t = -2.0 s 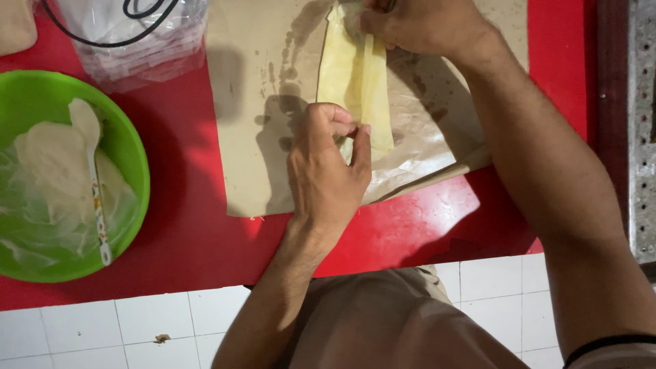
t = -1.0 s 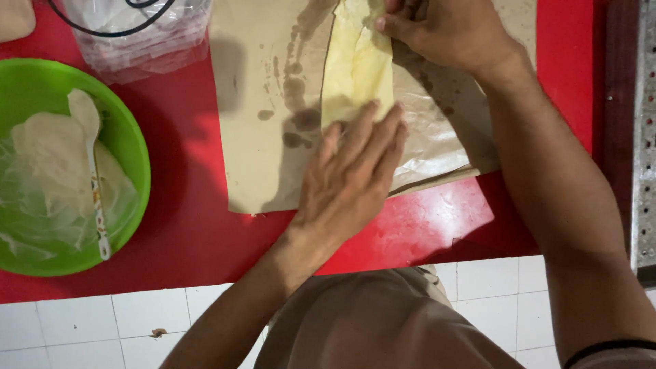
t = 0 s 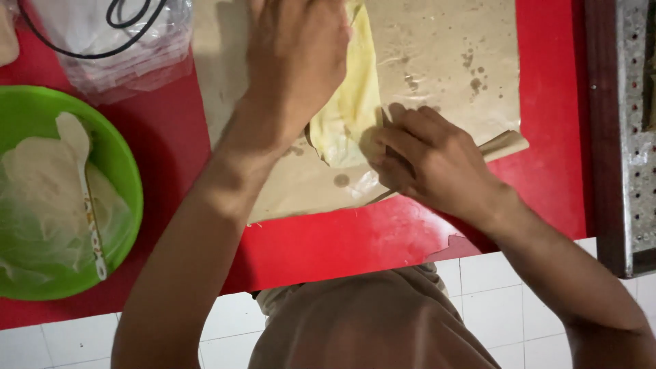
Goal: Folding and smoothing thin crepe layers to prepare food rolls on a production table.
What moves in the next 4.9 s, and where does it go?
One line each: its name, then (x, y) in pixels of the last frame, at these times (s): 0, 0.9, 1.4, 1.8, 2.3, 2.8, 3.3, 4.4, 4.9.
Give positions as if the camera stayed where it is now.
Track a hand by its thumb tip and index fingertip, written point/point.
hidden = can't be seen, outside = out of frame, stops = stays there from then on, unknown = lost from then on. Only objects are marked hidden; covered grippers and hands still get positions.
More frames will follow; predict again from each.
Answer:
left hand: (334, 21)/(339, 7) (322, 33)/(338, 16) (318, 21)/(319, 24) (313, 29)/(317, 31) (305, 12)/(308, 1) (309, 41)/(302, 9) (313, 48)/(300, 14) (307, 25)/(317, 9) (313, 35)/(313, 4)
right hand: (380, 149)/(376, 138) (392, 22)/(383, 35) (383, 12)/(357, 14) (373, 8)/(354, 5) (362, 5)/(342, 1) (335, 10)/outside (328, 14)/outside (322, 8)/outside (343, 5)/outside

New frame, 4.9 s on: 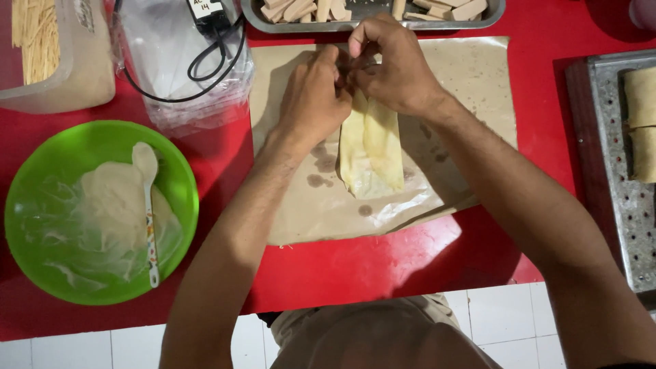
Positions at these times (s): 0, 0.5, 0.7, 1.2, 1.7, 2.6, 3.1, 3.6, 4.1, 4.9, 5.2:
thin yellow crepe sheet: (370, 133) (370, 131) (371, 131) (369, 134) (371, 135) (375, 130) (373, 130) (369, 129) (364, 132) (372, 115) (372, 117)
left hand: (344, 92)/(347, 70) (345, 86)/(349, 71) (345, 85)/(348, 71) (355, 94)/(352, 76) (347, 88)/(349, 73) (361, 182)/(362, 138) (349, 179)/(349, 163) (347, 191)/(333, 187) (356, 195)/(351, 194) (346, 195)/(340, 196) (347, 195)/(343, 198)
right hand: (371, 71)/(357, 60) (383, 61)/(387, 56) (393, 66)/(394, 60) (389, 71)/(398, 64) (388, 86)/(385, 80) (387, 108)/(397, 91) (386, 145)/(389, 128) (384, 156)/(385, 150) (382, 141)/(371, 130) (388, 164)/(360, 178) (374, 165)/(339, 179)

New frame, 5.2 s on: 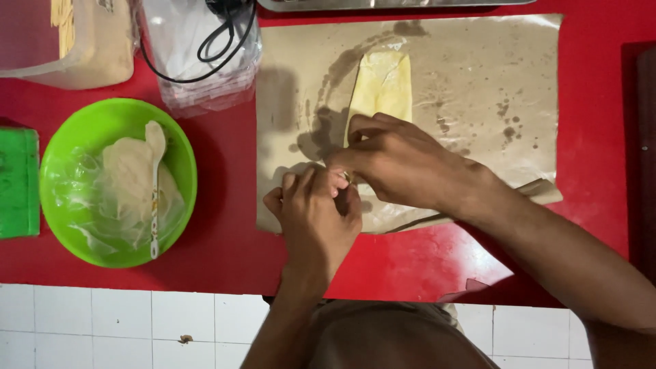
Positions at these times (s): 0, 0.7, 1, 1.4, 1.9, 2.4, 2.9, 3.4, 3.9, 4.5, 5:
left hand: (348, 188)/(342, 191) (349, 194)/(347, 187) (350, 193)/(349, 186) (350, 191)/(346, 185) (357, 195)/(339, 185) (351, 184)/(345, 189) (344, 194)/(348, 184) (346, 196)/(349, 196) (356, 200)/(355, 197) (351, 188)/(353, 189) (365, 190)/(346, 177)
right hand: (376, 159)/(336, 171) (357, 160)/(348, 168) (376, 166)/(376, 156) (357, 165)/(339, 163) (353, 162)/(348, 170) (360, 165)/(352, 162) (371, 162)/(362, 166) (371, 166)/(369, 170) (373, 163)/(374, 174) (375, 160)/(378, 169) (385, 160)/(378, 168)

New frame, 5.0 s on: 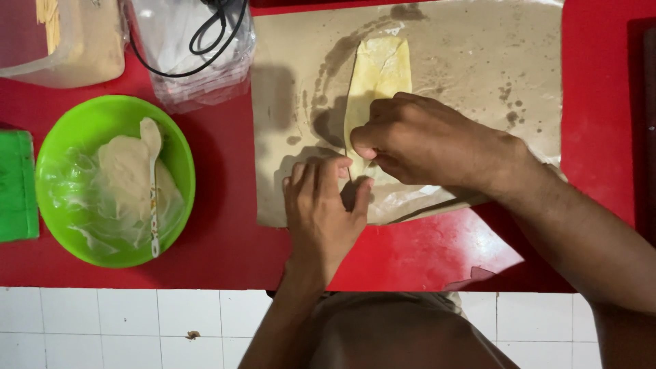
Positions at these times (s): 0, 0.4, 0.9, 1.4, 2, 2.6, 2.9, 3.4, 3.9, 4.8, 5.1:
thin yellow crepe sheet: (374, 94) (374, 94) (373, 98) (375, 91) (376, 89) (382, 108) (387, 109) (385, 108) (383, 107) (378, 87) (377, 87)
left hand: (366, 181)/(347, 169) (362, 177)/(359, 176) (364, 184)/(363, 185) (374, 159)/(358, 159) (370, 152)/(366, 141) (369, 153)/(368, 145) (365, 168)/(355, 169) (367, 160)/(355, 164) (359, 160)/(355, 170) (377, 163)/(351, 156) (368, 160)/(358, 158)
right hand: (386, 150)/(379, 158) (391, 149)/(378, 156) (385, 147)/(386, 152) (382, 146)/(381, 136) (386, 124)/(380, 127) (436, 111)/(418, 120) (461, 101)/(425, 113) (448, 96)/(421, 110) (427, 107)/(412, 112) (370, 140)/(369, 136) (376, 130)/(379, 133)

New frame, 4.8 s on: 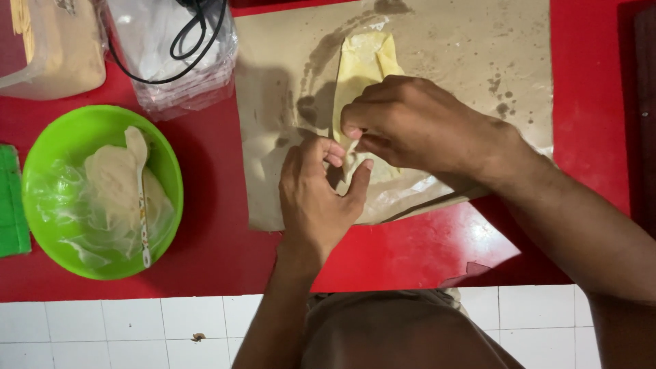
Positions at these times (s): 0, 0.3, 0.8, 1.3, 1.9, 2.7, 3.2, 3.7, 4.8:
thin yellow crepe sheet: (363, 86) (362, 86) (361, 86) (360, 85) (363, 93) (361, 97) (369, 102) (375, 111) (373, 112)
left hand: (366, 163)/(339, 157) (357, 160)/(346, 159) (349, 158)/(348, 161) (349, 161)/(352, 164) (364, 164)/(370, 156) (355, 177)/(358, 161) (357, 151)/(354, 132) (357, 156)/(355, 140) (355, 156)/(354, 141)
right hand: (358, 140)/(356, 137) (364, 129)/(366, 133) (366, 132)/(370, 130) (368, 121)/(375, 130) (396, 122)/(390, 143) (415, 122)/(390, 138) (415, 118)/(390, 130) (383, 51)/(372, 53) (362, 32)/(356, 45)

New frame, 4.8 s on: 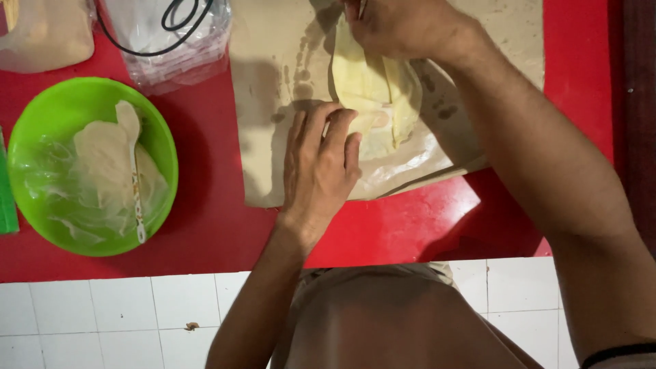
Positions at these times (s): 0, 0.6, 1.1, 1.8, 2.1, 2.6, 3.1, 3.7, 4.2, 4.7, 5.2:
thin yellow crepe sheet: (371, 88) (372, 88) (375, 85) (374, 82) (374, 82) (375, 85) (377, 87) (377, 85) (377, 84) (382, 72) (369, 53)
left hand: (353, 131)/(352, 115) (352, 130)/(350, 114) (352, 133)/(352, 115) (351, 144)/(361, 118) (360, 130)/(363, 97) (325, 29)/(328, 18) (331, 20)/(345, 16) (334, 4)/(341, 15) (334, 30)/(345, 14) (396, 98)/(391, 90) (421, 108)/(390, 80)
right hand: (360, 8)/(354, 21) (348, 40)/(337, 22) (366, 24)/(345, 7) (370, 23)/(350, 20) (363, 19)/(347, 19) outside (423, 3)/outside (419, 41)/(441, 53) (416, 39)/(418, 57) (405, 45)/(397, 47) (380, 41)/(381, 37)

